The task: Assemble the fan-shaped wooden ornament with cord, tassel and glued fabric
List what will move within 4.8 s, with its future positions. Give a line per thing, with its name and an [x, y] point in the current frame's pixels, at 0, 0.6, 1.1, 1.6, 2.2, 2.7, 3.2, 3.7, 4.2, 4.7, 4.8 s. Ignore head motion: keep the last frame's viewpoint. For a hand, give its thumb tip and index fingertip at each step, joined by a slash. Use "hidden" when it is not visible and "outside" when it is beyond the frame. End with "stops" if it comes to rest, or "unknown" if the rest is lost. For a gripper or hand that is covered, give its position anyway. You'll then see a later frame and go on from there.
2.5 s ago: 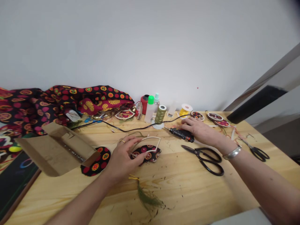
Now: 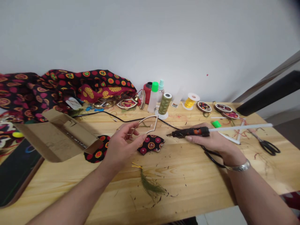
fan-shaped wooden frame: [145, 126] [143, 124] [143, 124] [140, 121] [137, 118] [138, 119] [138, 119] [137, 119] [137, 119] [145, 131] [149, 135]
black hot glue gun: hidden [174, 131] [175, 132] [181, 130] [156, 139] [157, 139] [156, 140] [156, 140] [163, 139] [217, 106] [219, 106]
left hand: [145, 134]/[140, 124] [144, 133]/[138, 123] [144, 133]/[137, 123] [141, 130]/[134, 121] [139, 129]/[132, 119] [139, 130]/[131, 119] [139, 130]/[132, 119] [139, 130]/[132, 119] [139, 129]/[132, 119] [146, 136]/[141, 125] [150, 142]/[146, 129]

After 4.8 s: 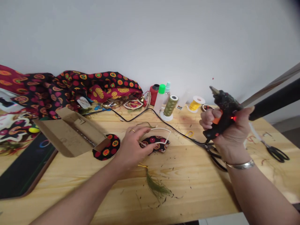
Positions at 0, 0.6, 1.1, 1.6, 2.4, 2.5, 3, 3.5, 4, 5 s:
fan-shaped wooden frame: [155, 136] [157, 142] stops
black hot glue gun: [227, 109] [212, 117] [206, 122] [205, 123] [184, 130] [183, 130] [184, 129] [175, 132] [172, 132] [169, 134]
left hand: [156, 142]/[152, 129] [155, 147]/[154, 135] [154, 147]/[153, 135] [155, 147]/[153, 136] stops
right hand: [254, 104]/[219, 119] [233, 113]/[207, 125] [228, 119]/[201, 130] [225, 120]/[199, 131] [178, 140]/[171, 139] [177, 140]/[171, 139] [176, 138]/[171, 138] [167, 146]/[170, 137] [166, 148]/[172, 140] [164, 148]/[169, 140]

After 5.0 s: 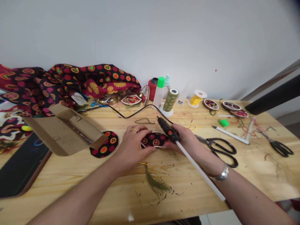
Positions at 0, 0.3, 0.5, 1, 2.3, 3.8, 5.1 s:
black hot glue gun: [169, 129] [168, 130] [168, 129] [172, 128] [170, 130] hidden [195, 115]
left hand: [154, 146]/[153, 132] [147, 135]/[152, 130] [150, 138]/[149, 124] [153, 145]/[154, 125] [154, 145]/[153, 124] [151, 144]/[154, 127] [151, 144]/[153, 127]

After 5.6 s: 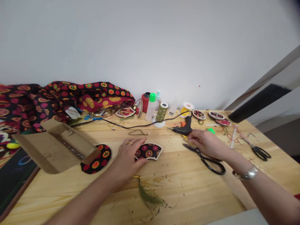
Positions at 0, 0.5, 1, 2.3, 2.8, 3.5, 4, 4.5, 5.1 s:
short yellow cord scrap: [188, 140] [212, 124] [204, 123] [204, 123] [204, 123] [204, 123] [204, 123] hidden hidden
left hand: [145, 156]/[146, 138] [146, 156]/[147, 138] [148, 156]/[147, 138] [151, 153]/[149, 134] [152, 155]/[150, 134] [139, 141]/[138, 126] [145, 156]/[145, 136] [144, 157]/[144, 138] [142, 157]/[143, 140]
right hand: [191, 138]/[191, 142] [213, 124]/[211, 124] [161, 141]/[160, 139] [151, 157]/[150, 162] unknown

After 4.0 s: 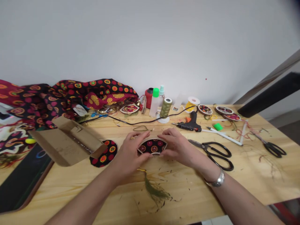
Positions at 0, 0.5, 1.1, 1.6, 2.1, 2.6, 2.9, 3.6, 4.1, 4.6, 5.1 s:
left hand: [150, 152]/[150, 132] [149, 152]/[149, 134] [147, 153]/[148, 136] [148, 152]/[148, 137] [146, 146]/[146, 135] [141, 141]/[144, 133] [143, 143]/[144, 133] [148, 147]/[147, 136] [149, 144]/[152, 135] [152, 149]/[156, 139] [154, 149]/[159, 141]
right hand: [161, 153]/[156, 138] [159, 152]/[156, 139] [159, 152]/[156, 140] [159, 152]/[156, 138] [159, 156]/[159, 143] [159, 154]/[161, 144] [159, 155]/[160, 144] [160, 153]/[159, 140] [164, 141]/[161, 134] [166, 140]/[167, 142] [165, 145]/[163, 139]

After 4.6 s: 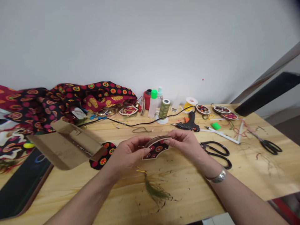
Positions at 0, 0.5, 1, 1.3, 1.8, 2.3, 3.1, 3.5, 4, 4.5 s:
fan-shaped wooden frame: [156, 147] [156, 149] [157, 145] [157, 145] [157, 146] [156, 152] [156, 155] [157, 154] [158, 148] [158, 147]
fan-shaped piece covered in patterned fabric: [156, 149] [156, 150] [157, 148] [157, 147] [157, 148] [156, 153] [156, 155] [157, 155] [158, 148] [158, 147]
left hand: [152, 150]/[155, 140] [153, 150]/[158, 142] [151, 149]/[156, 142] [150, 149]/[155, 143] [151, 149]/[155, 142] [154, 152]/[158, 146] [154, 152]/[158, 144] [155, 153]/[158, 143] [152, 151]/[156, 147] [152, 151]/[156, 144]

